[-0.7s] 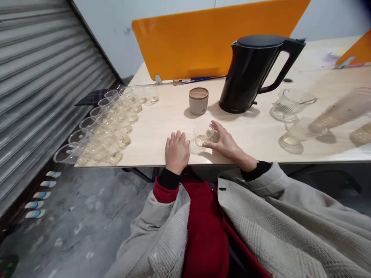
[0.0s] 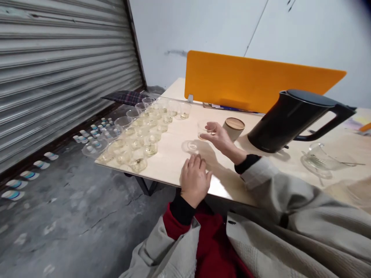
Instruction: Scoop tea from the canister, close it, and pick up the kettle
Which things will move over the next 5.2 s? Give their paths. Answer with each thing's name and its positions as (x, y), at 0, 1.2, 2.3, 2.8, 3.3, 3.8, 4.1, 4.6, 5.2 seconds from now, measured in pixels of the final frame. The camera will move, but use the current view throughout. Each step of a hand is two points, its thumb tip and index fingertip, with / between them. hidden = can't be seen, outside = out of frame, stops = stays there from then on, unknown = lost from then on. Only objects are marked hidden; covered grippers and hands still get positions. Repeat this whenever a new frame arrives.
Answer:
clear plastic cup with tea: (203, 130) (179, 119) (178, 116) stops
clear plastic cup: (338, 194) (338, 194) (338, 194) (342, 191) (346, 193) outside (277, 157) (236, 154) (234, 150)
right hand: (200, 135)/(206, 125) (178, 123)/(186, 121) (358, 196)/(354, 193) (355, 194)/(351, 197) (362, 197)/(350, 196) outside (287, 163)/(279, 165) (241, 156)/(235, 160) (237, 155)/(230, 155)

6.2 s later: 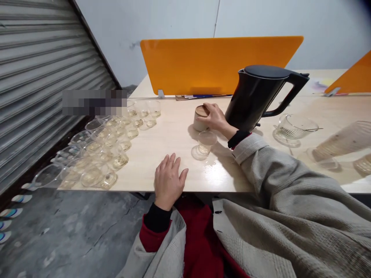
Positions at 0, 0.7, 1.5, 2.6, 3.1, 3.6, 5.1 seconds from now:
beige ceramic tea canister: (201, 120) (213, 168) (210, 169) (211, 167) (212, 166) stops
round wooden lid: (202, 111) (218, 162) (216, 161) (243, 152) stops
long gold spoon: (304, 130) (304, 130) (304, 130) (304, 130) hidden hidden (233, 156)
left hand: (185, 168)/(180, 159) (215, 188)/(203, 157) (221, 181)/(206, 154) (220, 180)/(203, 153) (220, 181)/(203, 153) (222, 182)/(204, 153) (225, 186)/(205, 154)
right hand: (198, 115)/(201, 104) (210, 176)/(213, 147) (207, 168)/(209, 148) (302, 128)/(324, 124) unknown

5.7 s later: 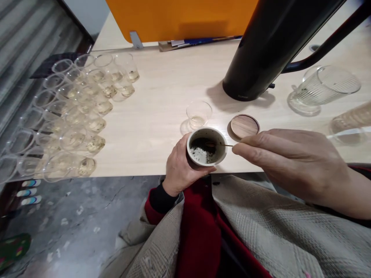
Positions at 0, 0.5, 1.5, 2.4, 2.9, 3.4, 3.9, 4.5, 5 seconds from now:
beige ceramic tea canister: (206, 149) (206, 149) (205, 150) (205, 149) (203, 149) (208, 155) (212, 160) (206, 159) (205, 163)
round wooden lid: (244, 127) (244, 127) (244, 127) (244, 127) (244, 127) (244, 127) (241, 126) (209, 157) (208, 159)
long gold spoon: (230, 146) (228, 146) (227, 113) outside (341, 87) (340, 92) stops
left hand: (217, 170)/(194, 133) (217, 170)/(193, 133) (215, 167)/(193, 134) (211, 163)/(192, 132) (210, 161)/(191, 132) (218, 170)/(194, 137) (226, 179)/(201, 142) (219, 169)/(198, 139) (220, 169)/(197, 137)
right hand: (251, 154)/(235, 159) (243, 149)/(231, 152) (255, 107)/(248, 107) outside (368, 83)/(355, 80) (328, 101)/(349, 81) (231, 132)/(235, 113) (200, 172)/(191, 138) (201, 174)/(190, 140)

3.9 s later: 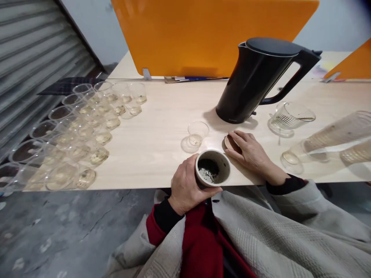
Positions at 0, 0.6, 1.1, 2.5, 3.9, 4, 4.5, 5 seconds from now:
beige ceramic tea canister: (212, 170) (205, 169) (205, 170) (193, 102) stops
round wooden lid: (233, 144) (209, 166) (208, 167) (192, 91) stops
black electric kettle: (254, 81) (254, 81) (254, 81) (254, 81) (246, 86) (246, 86) (258, 98) (260, 116)
left hand: (224, 190)/(201, 154) (217, 181)/(198, 152) (218, 181)/(197, 151) (196, 106)/(189, 91) (222, 171)/(222, 163) (222, 173)/(222, 164) (241, 157)/(228, 135) unknown
right hand: (226, 148)/(227, 133) (201, 180)/(193, 150) (202, 183)/(192, 152) (228, 161)/(222, 150) unknown

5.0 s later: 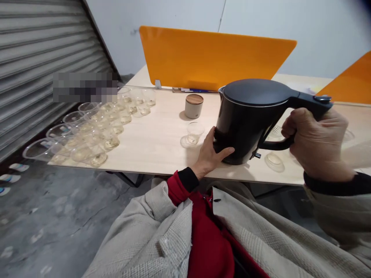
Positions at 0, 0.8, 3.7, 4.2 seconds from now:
black electric kettle: (246, 120) (252, 139) (244, 98) (247, 97)
right hand: (288, 110)/(298, 118) (265, 103)/(282, 113) (272, 83)/(278, 85) (272, 92)/(273, 91)

